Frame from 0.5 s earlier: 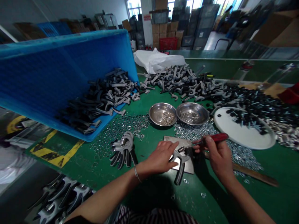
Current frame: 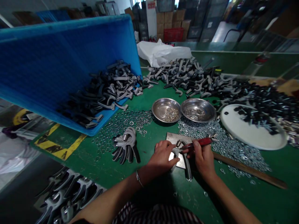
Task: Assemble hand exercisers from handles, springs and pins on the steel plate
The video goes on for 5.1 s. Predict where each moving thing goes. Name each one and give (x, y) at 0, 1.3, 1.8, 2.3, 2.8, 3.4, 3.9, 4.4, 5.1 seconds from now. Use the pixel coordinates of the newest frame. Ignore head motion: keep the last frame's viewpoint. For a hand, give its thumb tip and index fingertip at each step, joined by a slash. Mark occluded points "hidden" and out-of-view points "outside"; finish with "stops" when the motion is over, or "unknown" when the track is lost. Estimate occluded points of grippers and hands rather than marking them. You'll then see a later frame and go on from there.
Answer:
grey and black hand exerciser: (181, 156) (179, 150) (179, 150) (177, 155) (177, 154) (181, 155) (183, 155) (184, 156) (180, 154)
red-handled pliers: (198, 144) (206, 133) stops
wooden-handled claw hammer: (241, 166) (241, 166) (241, 166) (241, 166) (241, 166) (241, 166) (225, 166) (220, 164) (211, 160)
left hand: (179, 159)/(177, 147) (166, 114)/(169, 115) unknown
right hand: (195, 141)/(193, 144) (173, 117)/(174, 118) (171, 114)/(170, 113) (186, 150)/(186, 152) (182, 153)/(180, 153) (210, 161)/(202, 153) (225, 169)/(226, 170) unknown

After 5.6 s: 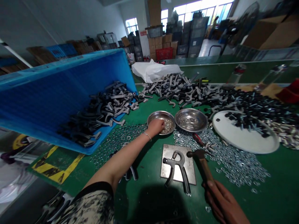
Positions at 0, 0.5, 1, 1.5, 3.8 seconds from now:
wooden-handled claw hammer: (207, 174) (208, 176) (211, 179) (215, 176) (195, 183)
stack of grey hand exercisers: (127, 164) (127, 164) (127, 164) (127, 164) (108, 168)
left hand: (164, 126)/(163, 126) (175, 145)/(175, 146) (177, 152)/(175, 152) (177, 154)/(174, 146) (108, 164)/(117, 159)
right hand: (207, 184)/(205, 187) (207, 182)/(207, 190) (208, 183)/(207, 190) (213, 184)/(210, 187) (119, 155)/(114, 159)

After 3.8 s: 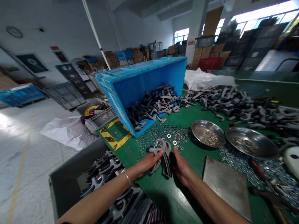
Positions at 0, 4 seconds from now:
left hand: (164, 152)/(165, 151) (170, 119)/(168, 120)
right hand: (174, 148)/(163, 150) outside

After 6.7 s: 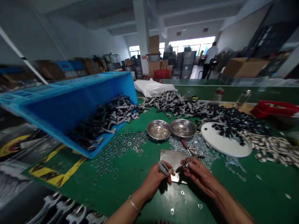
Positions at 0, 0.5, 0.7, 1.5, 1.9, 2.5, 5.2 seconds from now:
grey and black exerciser handle: (164, 169) (165, 172) (165, 173) (163, 167) (173, 188) (140, 161) (140, 156)
silver coil spring: (186, 165) (175, 173) (176, 172) (180, 168) (173, 175) (137, 154) (141, 152)
left hand: (172, 170)/(172, 169) (174, 171)/(173, 170) (173, 172)/(173, 171) (163, 173)/(164, 161) (175, 194)/(174, 182) (142, 155)/(144, 159) (145, 153)/(146, 155)
right hand: (189, 164)/(185, 163) (176, 165)/(178, 171) (176, 166)/(177, 172) (178, 168)/(179, 166) (174, 173)/(173, 172) (176, 173)/(168, 167) (200, 144)/(201, 144)

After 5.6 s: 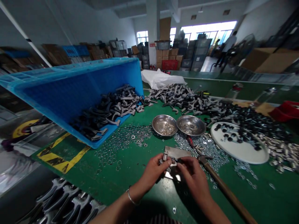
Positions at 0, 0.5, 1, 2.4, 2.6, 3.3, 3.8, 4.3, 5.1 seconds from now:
grey and black exerciser handle: (165, 162) (169, 168) (166, 166) (164, 167) (164, 166) (159, 177) (158, 170) (160, 168) (169, 170)
silver coil spring: (165, 157) (174, 166) (166, 158) (164, 159) (164, 159) (161, 161) (159, 159) (159, 159) (173, 170)
black-knobbed adjusting screw: (177, 161) (182, 167) (176, 171) (172, 171) (173, 172) (168, 174) (165, 172) (168, 171) hidden
left hand: (172, 160)/(172, 162) (174, 168)/(177, 167) (170, 161)/(170, 165) (168, 164)/(168, 167) (168, 164)/(168, 167) (166, 165)/(167, 169) (162, 163)/(161, 167) (163, 164)/(163, 167) (175, 170)/(178, 170)
right hand: (177, 164)/(179, 161) (186, 168)/(187, 168) (178, 175)/(179, 171) (170, 175)/(169, 180) (171, 176)/(173, 176) (169, 179)/(169, 175) (166, 171)/(164, 183) (166, 175)/(169, 182) (178, 170)/(173, 190)

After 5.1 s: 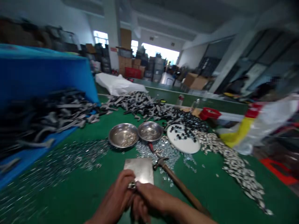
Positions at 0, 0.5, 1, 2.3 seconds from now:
silver coil spring: (132, 185) (132, 181) (131, 177) (132, 176)

